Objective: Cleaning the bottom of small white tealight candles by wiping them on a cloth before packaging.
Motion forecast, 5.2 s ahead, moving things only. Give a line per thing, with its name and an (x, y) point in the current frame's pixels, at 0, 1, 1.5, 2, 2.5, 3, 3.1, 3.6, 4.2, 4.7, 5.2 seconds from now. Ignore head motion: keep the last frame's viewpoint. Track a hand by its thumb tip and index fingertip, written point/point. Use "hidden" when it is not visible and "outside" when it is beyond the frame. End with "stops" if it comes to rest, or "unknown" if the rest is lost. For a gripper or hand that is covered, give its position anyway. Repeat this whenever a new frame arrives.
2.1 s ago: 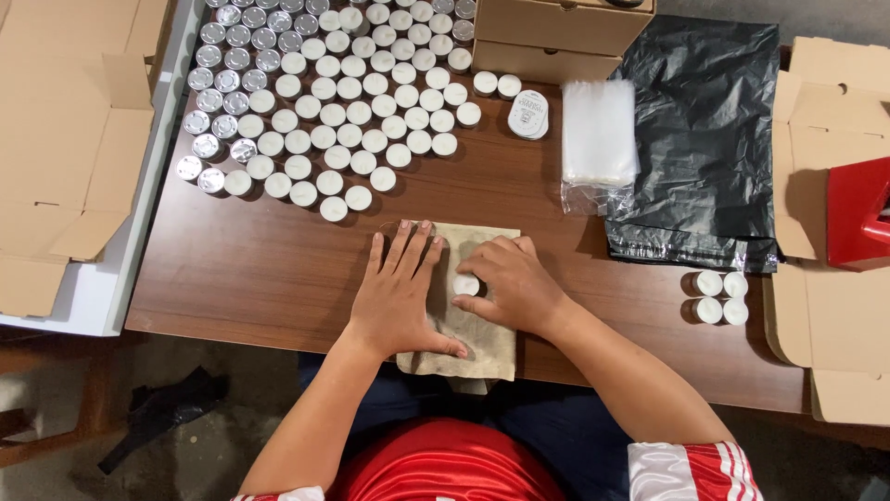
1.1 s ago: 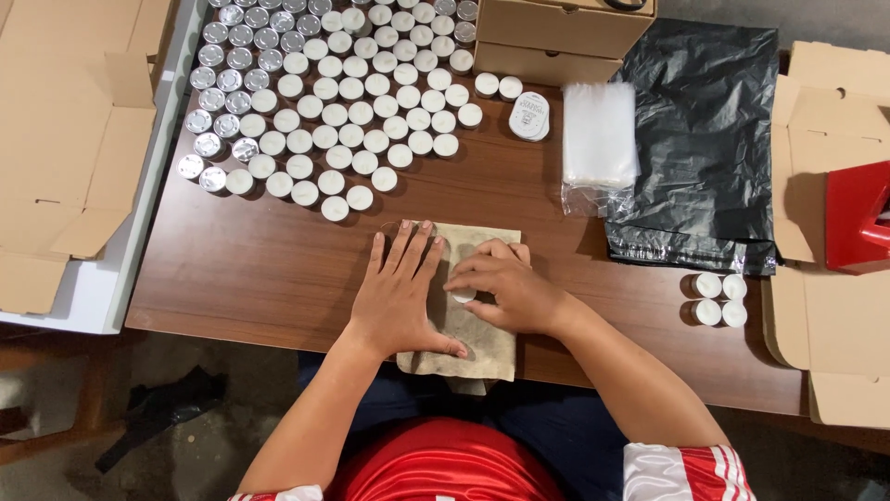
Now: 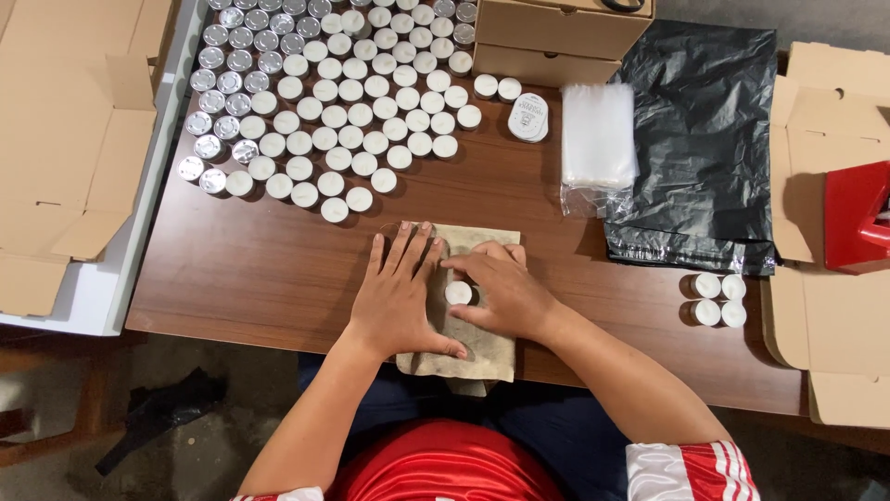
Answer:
white tealight candle: (459, 294) (460, 287) (481, 267) (490, 247) (501, 238) (466, 279) (465, 275) (485, 223) (463, 256) (494, 236) (474, 274)
beige wiping cloth: (460, 303) (460, 303) (456, 304) (455, 291) (464, 261) stops
left hand: (472, 362)/(440, 241) (472, 363)/(440, 241) (437, 263)/(438, 216) (438, 221)/(434, 217) (497, 406)/(528, 348) (493, 409)/(560, 362) (493, 407)/(557, 362) (481, 412)/(558, 364) (487, 410)/(557, 362) (480, 264)/(471, 255) (428, 332)/(395, 258)
right hand: (451, 313)/(444, 265) (461, 314)/(445, 273) (471, 281)/(474, 254) (477, 256)/(484, 233) (488, 253)/(488, 224) (466, 298)/(454, 268) (465, 294)/(458, 266) (478, 237)/(482, 208) (458, 274)/(454, 243) (482, 263)/(492, 224) (468, 290)/(470, 262)

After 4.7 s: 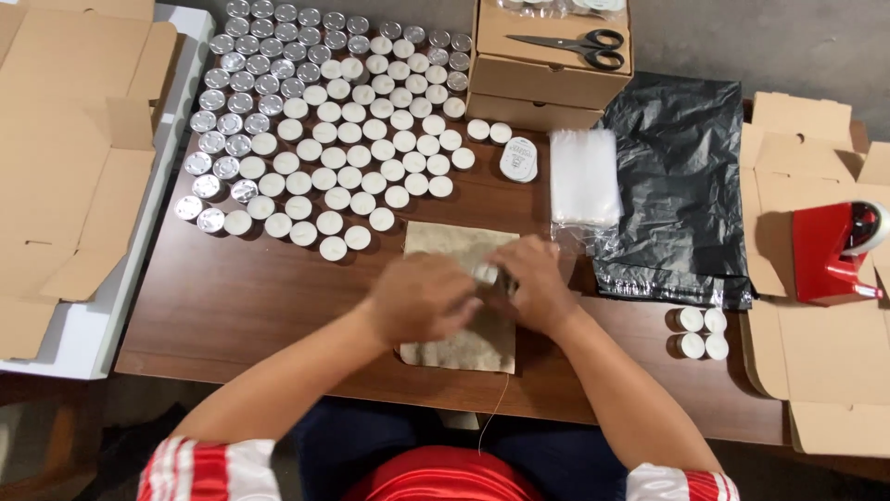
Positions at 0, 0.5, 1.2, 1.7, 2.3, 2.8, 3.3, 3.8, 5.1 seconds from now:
white tealight candle: (488, 274) (469, 312) (467, 321) (473, 302) (448, 326) (479, 266) (466, 298) (456, 320) (464, 301)
left hand: (476, 305)/(467, 296) (425, 372)/(393, 298) (427, 363)/(405, 306) (438, 357)/(406, 304) stops
right hand: (476, 301)/(485, 262) (463, 328)/(465, 300) (465, 337)/(463, 308) (471, 318)/(471, 291) (446, 342)/(441, 314) (474, 281)/(483, 254) (461, 314)/(460, 286) (457, 338)/(455, 311) (452, 312)/(465, 284)

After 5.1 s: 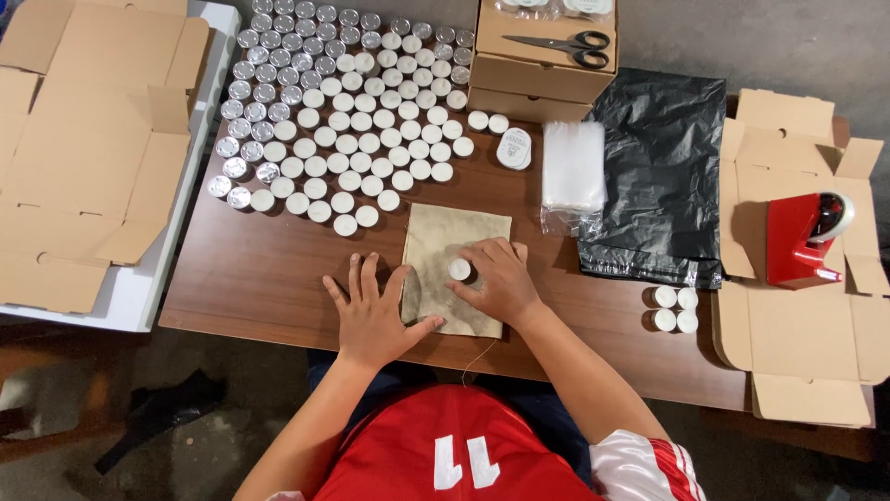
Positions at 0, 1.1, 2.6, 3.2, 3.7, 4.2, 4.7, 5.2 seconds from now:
right hand: (448, 279)/(460, 255) (449, 289)/(451, 249) (462, 276)/(456, 247) (461, 270)/(463, 243) stops

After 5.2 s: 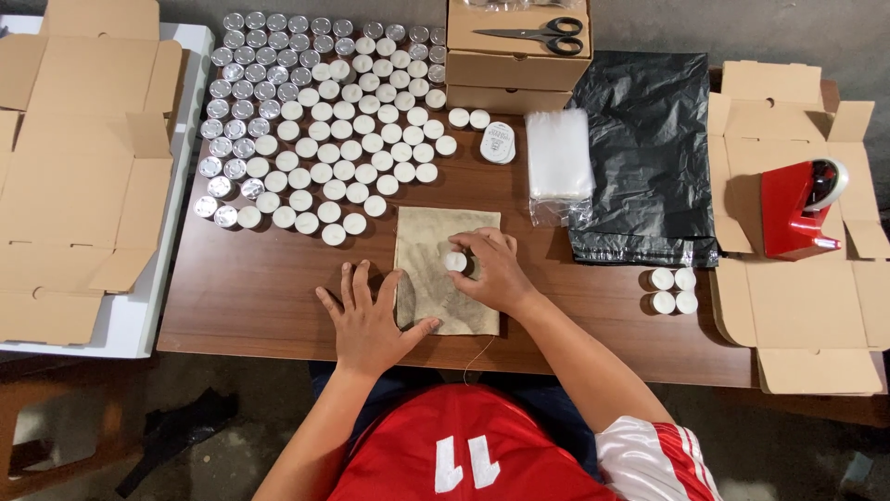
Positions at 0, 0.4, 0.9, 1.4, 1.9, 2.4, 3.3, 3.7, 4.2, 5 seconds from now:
white tealight candle: (455, 262) (456, 262) (454, 260) (515, 289) (637, 278) stops
white tealight candle: (427, 173) (427, 173) (427, 173) (427, 173) (427, 173) (427, 173) (447, 283) (445, 292) (451, 281) (463, 254)
right hand: (452, 273)/(450, 239) (450, 275)/(451, 243) (455, 278)/(447, 246) (507, 305)/(504, 271) (624, 284)/(641, 273) (506, 253)/(512, 229) (448, 298)/(438, 274) (442, 305)/(437, 282) (446, 295)/(446, 272) (458, 268)/(457, 242)

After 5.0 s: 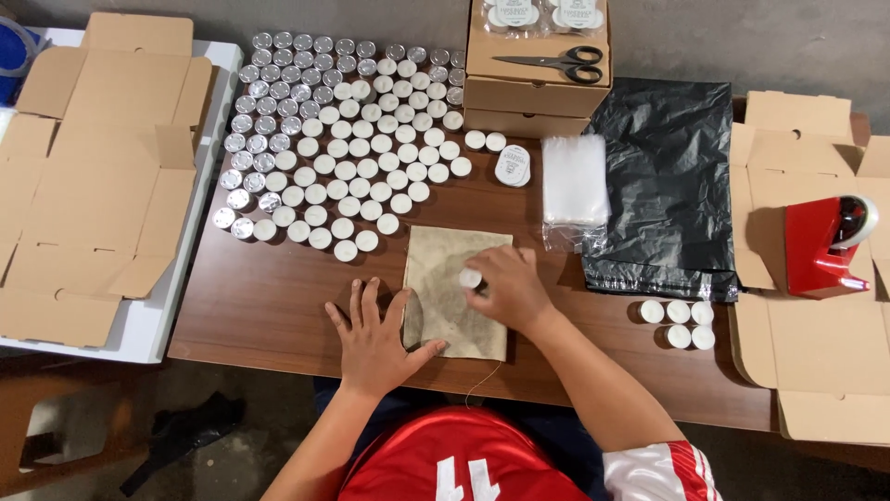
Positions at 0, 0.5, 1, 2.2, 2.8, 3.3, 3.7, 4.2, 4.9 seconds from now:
white tealight candle: (470, 277) (464, 282) (449, 317) (448, 313) (467, 279) (462, 282) (459, 284) (466, 269) (449, 326)
right hand: (465, 291)/(465, 265) (455, 303)/(459, 276) (445, 334)/(439, 309) (447, 326)/(434, 304) (461, 289)/(464, 271) (461, 293)/(463, 274) (453, 296)/(458, 273) (462, 280)/(463, 258) (445, 346)/(443, 320)

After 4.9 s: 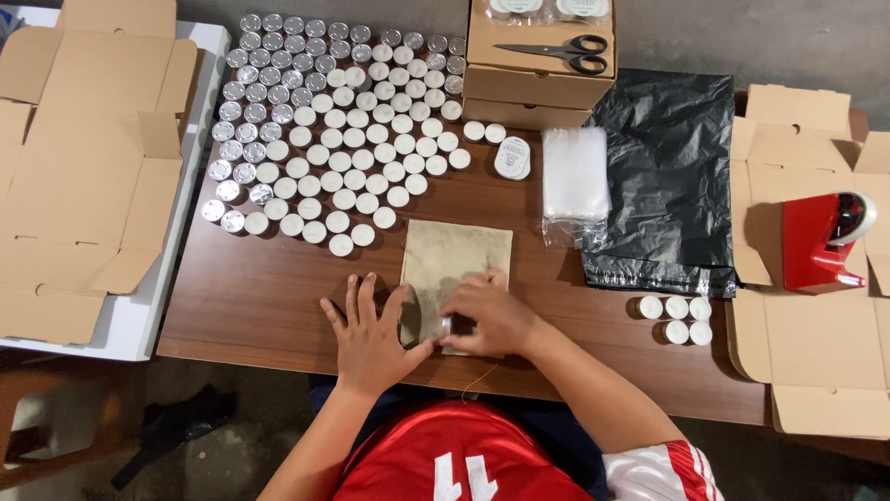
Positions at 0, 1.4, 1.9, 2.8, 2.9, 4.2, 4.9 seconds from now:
white tealight candle: (448, 324) (470, 260) (454, 314) (469, 276) (471, 273) (464, 293) (469, 261)
right hand: (443, 343)/(441, 317) (463, 272)/(469, 246) (449, 333)/(446, 302) (461, 286)/(470, 264) (462, 283)/(472, 265) (458, 308)/(465, 285) (464, 268)/(467, 250)

